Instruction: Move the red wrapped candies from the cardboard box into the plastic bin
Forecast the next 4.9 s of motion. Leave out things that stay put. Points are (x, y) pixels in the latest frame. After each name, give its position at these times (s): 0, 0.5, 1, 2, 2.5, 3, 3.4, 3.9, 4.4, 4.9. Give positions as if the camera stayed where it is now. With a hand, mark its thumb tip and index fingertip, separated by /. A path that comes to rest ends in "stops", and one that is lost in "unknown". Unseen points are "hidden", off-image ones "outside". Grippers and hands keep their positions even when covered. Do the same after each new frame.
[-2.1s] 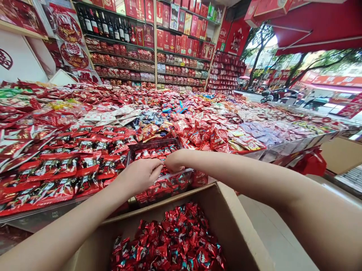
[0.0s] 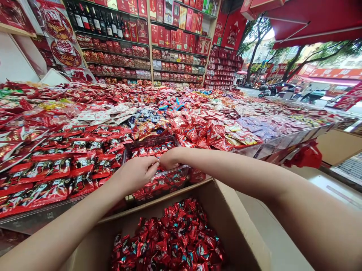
right hand: (173, 167)/(170, 170) (176, 167)/(174, 171) (174, 168)/(172, 171) (177, 176)/(176, 174) unknown

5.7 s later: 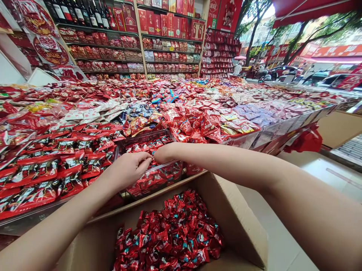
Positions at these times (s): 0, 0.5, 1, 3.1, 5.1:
right hand: (164, 164)/(162, 165) (168, 167)/(165, 166) (166, 166)/(164, 166) (249, 202)/(245, 208) (177, 156)/(172, 155)

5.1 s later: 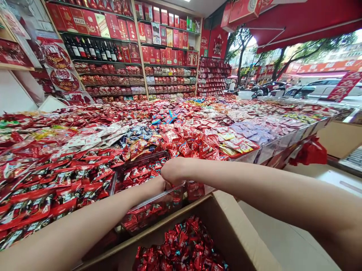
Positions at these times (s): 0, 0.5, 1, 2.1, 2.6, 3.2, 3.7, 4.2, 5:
right hand: (178, 183)/(173, 181) (173, 187)/(170, 190) (198, 203)/(194, 205) (234, 239)/(231, 246) (232, 237)/(232, 248) (231, 233)/(231, 245) (230, 234)/(230, 244) (231, 237)/(229, 244) (232, 238)/(229, 244)

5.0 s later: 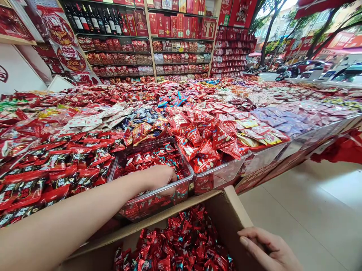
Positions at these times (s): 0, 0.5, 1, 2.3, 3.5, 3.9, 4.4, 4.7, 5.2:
red wrapped candy with blue patch: hidden hidden hidden hidden (239, 219) (238, 228) (236, 233) (237, 238) (235, 238)
left hand: (172, 189)/(168, 192) (175, 191)/(168, 192) (180, 186)/(174, 186) (170, 182)/(166, 182) (172, 193)/(171, 195) (175, 197)/(169, 200) (169, 207)/(167, 206) (170, 205)/(164, 205) (169, 199)/(164, 202)
right hand: (243, 241)/(238, 244) (241, 239)/(235, 238) (171, 171)/(172, 171) (171, 174)/(174, 175) (246, 217)/(245, 219) (244, 224)/(246, 227) (240, 227)/(242, 231) (242, 233)/(243, 237) (239, 233)/(241, 237)

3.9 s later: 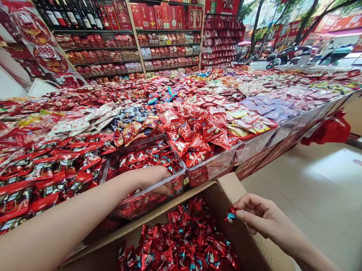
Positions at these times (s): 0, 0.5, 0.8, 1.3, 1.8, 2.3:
red wrapped candy with blue patch: (231, 215) (229, 220) (230, 225) (229, 225) stops
left hand: (170, 193)/(165, 197) (164, 203)/(162, 203) (165, 201)/(160, 202) (165, 196)/(160, 200) (161, 204)/(165, 202) (164, 190)/(173, 172)
right hand: (236, 211)/(238, 214) (233, 215)/(235, 217) (234, 220)/(236, 223) (232, 220)/(234, 224) stops

